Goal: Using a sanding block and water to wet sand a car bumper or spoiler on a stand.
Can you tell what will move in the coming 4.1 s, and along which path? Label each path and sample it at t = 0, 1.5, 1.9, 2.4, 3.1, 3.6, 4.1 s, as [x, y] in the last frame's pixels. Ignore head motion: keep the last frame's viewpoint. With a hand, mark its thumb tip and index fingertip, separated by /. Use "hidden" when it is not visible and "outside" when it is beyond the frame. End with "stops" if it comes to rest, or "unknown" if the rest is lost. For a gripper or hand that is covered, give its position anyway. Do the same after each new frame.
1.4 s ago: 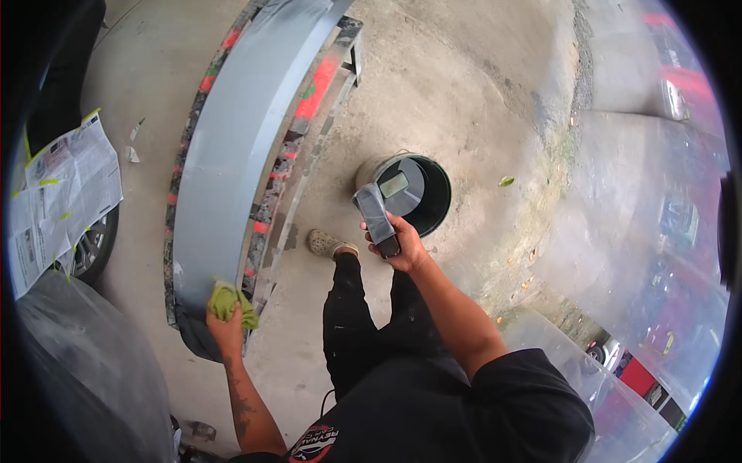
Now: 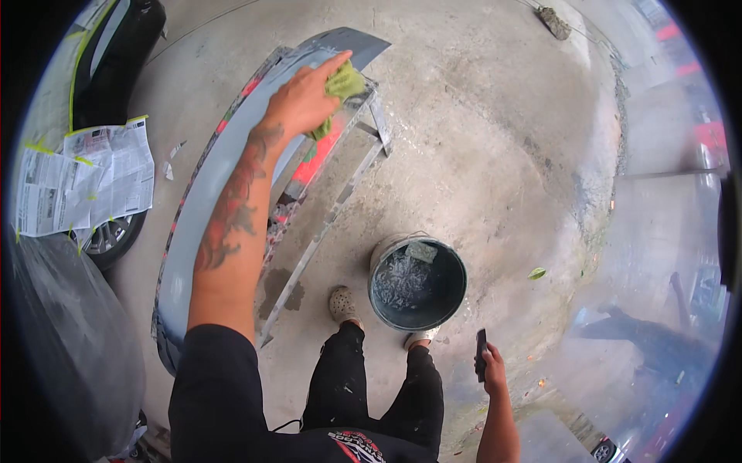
black sanding block: [481, 354] [494, 431] outside outside [455, 420] [488, 432] [242, 296]
green cloth: [339, 90] [181, 303] [181, 303] [181, 303] [181, 303] [195, 271] [128, 317]
left hand: [328, 96]/[343, 53] [449, 425]/[459, 395] outside/[462, 456] outside/[426, 456] [345, 386]/[316, 346] [226, 280]/[198, 265] [149, 300]/[135, 285]
right hand: [483, 350]/[483, 340] [495, 433]/[506, 417] outside/[479, 453] outside [454, 419]/[465, 400] [483, 427]/[491, 415] [251, 305]/[234, 281]

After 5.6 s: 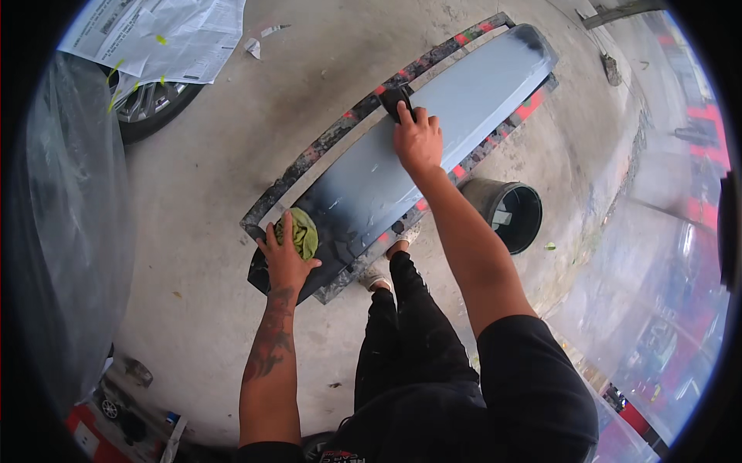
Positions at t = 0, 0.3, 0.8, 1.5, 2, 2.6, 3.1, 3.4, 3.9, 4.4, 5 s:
black sanding block: [400, 111] [350, 166] [359, 158] [348, 189] [380, 175] [344, 233] [359, 215] [363, 217] [341, 236] [332, 233] [393, 142]
green cloth: [298, 234] [296, 238] [295, 235] [301, 234] [300, 239] [301, 239] [299, 239] [304, 236] [303, 240] [303, 250] [304, 248]
left hand: [317, 261]/[286, 210] [317, 263]/[284, 213] [317, 259]/[286, 216] [316, 258]/[288, 220] [313, 261]/[285, 222] [316, 261]/[286, 223] [315, 260]/[284, 223] [321, 258]/[289, 221] [315, 258]/[287, 224] [312, 265]/[287, 236] [312, 261]/[289, 232]
right hand: [377, 153]/[369, 130] [367, 175]/[357, 150] [376, 174]/[368, 148] [364, 201]/[355, 177] [382, 195]/[383, 170] [363, 248]/[344, 229] [373, 232]/[361, 210] [367, 238]/[366, 214] [360, 238]/[351, 216] [347, 248]/[324, 229] [384, 162]/[383, 133]

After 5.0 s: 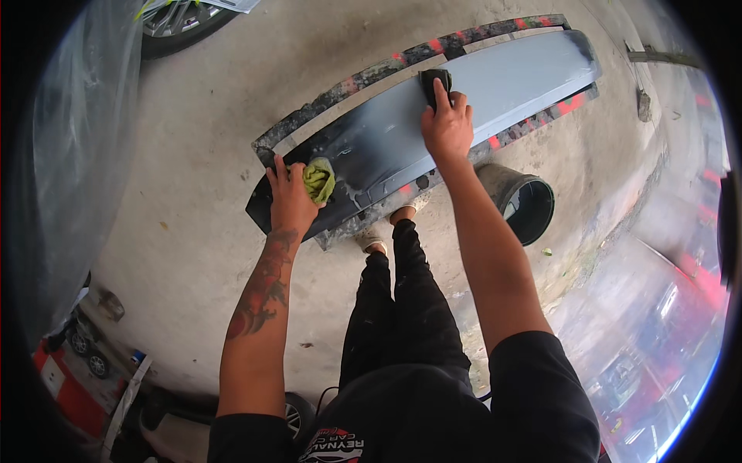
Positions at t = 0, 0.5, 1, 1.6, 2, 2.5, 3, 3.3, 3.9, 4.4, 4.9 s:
black sanding block: [438, 93] [398, 96] [378, 108] [335, 150] [342, 152] [350, 154] [367, 150] [392, 132] [357, 174] [367, 168] [391, 151]
left hand: [321, 200]/[304, 163] [324, 202]/[305, 164] [321, 201]/[305, 164] [320, 202]/[310, 146] [322, 206]/[309, 147] [321, 206]/[311, 147] [318, 204]/[308, 146] [321, 201]/[311, 143] [318, 205]/[308, 145] stops
right hand: [424, 110]/[431, 81] [391, 116]/[396, 82] [379, 128]/[376, 95] [349, 171]/[334, 144] [369, 160]/[355, 129] [367, 173]/[349, 145] [383, 171]/[364, 146] [394, 157]/[390, 130] [375, 195]/[356, 172] [381, 186]/[368, 163] [401, 174]/[394, 148]

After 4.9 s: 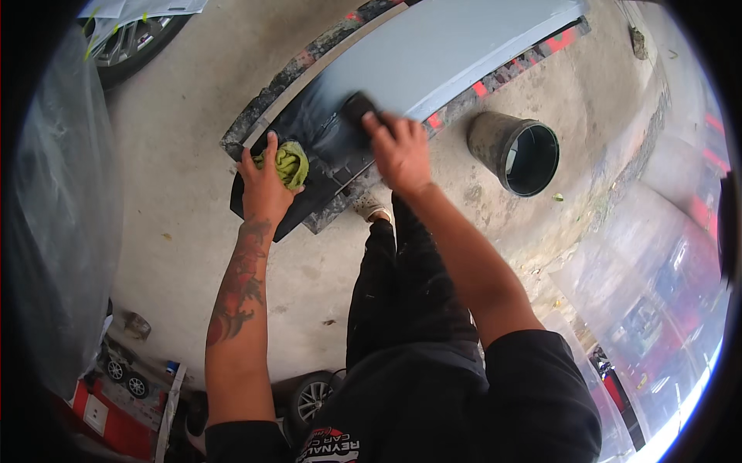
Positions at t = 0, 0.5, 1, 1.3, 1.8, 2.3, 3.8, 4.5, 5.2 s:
black sanding block: [365, 117] [405, 80] [436, 59] [360, 130] [328, 159] [329, 137] [348, 72] outside [369, 42]
right hand: [381, 139]/[367, 113] [414, 106]/[409, 75] [427, 88]/[430, 58] [380, 151]/[363, 124] [347, 178]/[326, 154] [350, 152]/[331, 124] [358, 93]/[338, 62] [465, 7]/outside [371, 65]/[367, 33]

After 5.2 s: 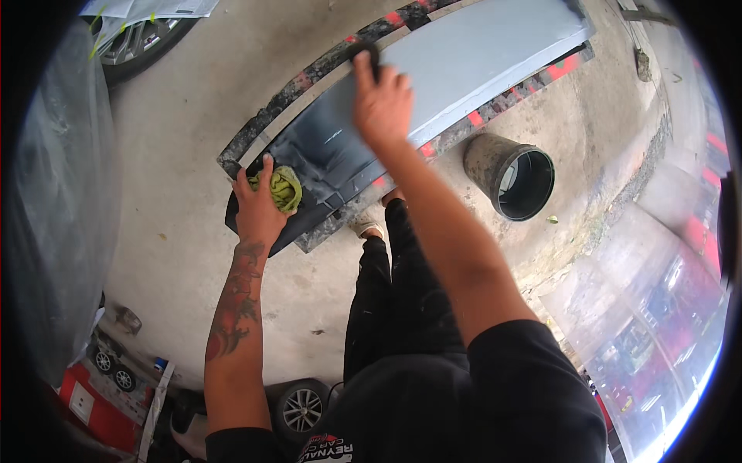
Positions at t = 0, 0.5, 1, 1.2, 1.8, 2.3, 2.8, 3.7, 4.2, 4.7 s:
black sanding block: [366, 65] [417, 55] [386, 64] [309, 137] [406, 59] [414, 64] [418, 69] [362, 128] [361, 135] [394, 116]
right hand: [367, 89]/[365, 55] [415, 74]/[422, 44] [387, 87]/[390, 54] [334, 155]/[315, 125] [411, 80]/[407, 52] [418, 86]/[416, 55] [416, 90]/[421, 60] [378, 152]/[365, 126] [376, 163]/[366, 134] [407, 145]/[399, 116]

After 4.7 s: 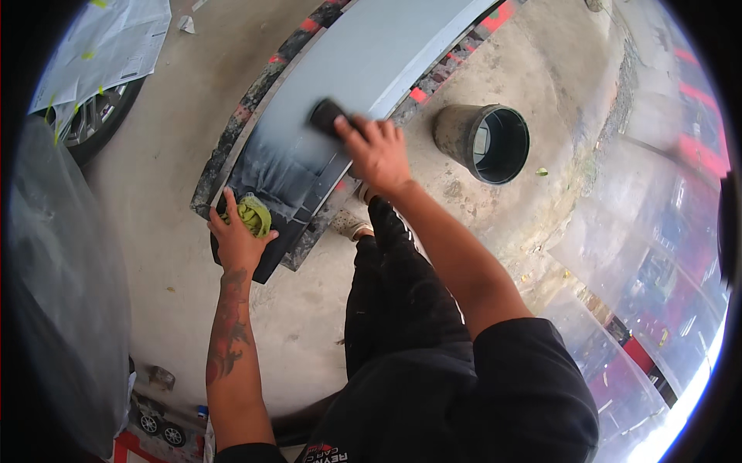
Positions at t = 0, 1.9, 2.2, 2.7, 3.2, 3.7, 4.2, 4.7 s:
black sanding block: [334, 120] [355, 17] outside outside [324, 34] [246, 163] [245, 159] [252, 145]
right hand: [356, 143]/[338, 118] [358, 36]/[353, 13] [369, 24]/outside [389, 2]/outside [335, 53]/[321, 30] [275, 158]/[248, 142] [278, 149]/[253, 133] [280, 150]/[254, 133]

